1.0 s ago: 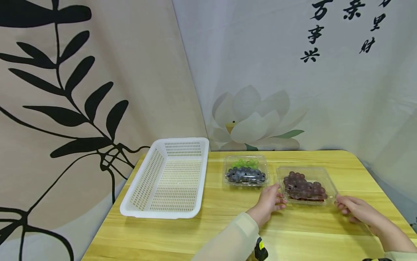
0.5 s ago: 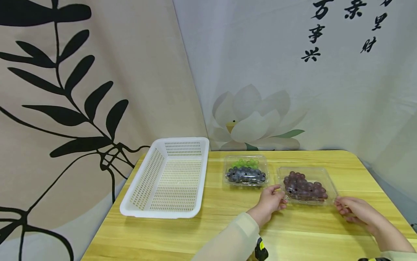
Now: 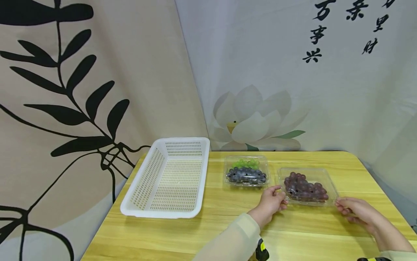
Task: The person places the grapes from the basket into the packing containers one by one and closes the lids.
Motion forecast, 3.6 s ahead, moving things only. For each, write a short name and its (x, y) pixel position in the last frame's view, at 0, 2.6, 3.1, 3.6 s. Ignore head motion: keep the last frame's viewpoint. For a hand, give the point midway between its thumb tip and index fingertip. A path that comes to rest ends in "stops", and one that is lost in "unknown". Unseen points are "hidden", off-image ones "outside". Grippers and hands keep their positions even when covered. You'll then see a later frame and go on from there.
clear plastic container of red grapes: (308, 186) (307, 186) (308, 182) (304, 175)
left hand: (279, 188) (282, 198) (283, 194) (281, 188)

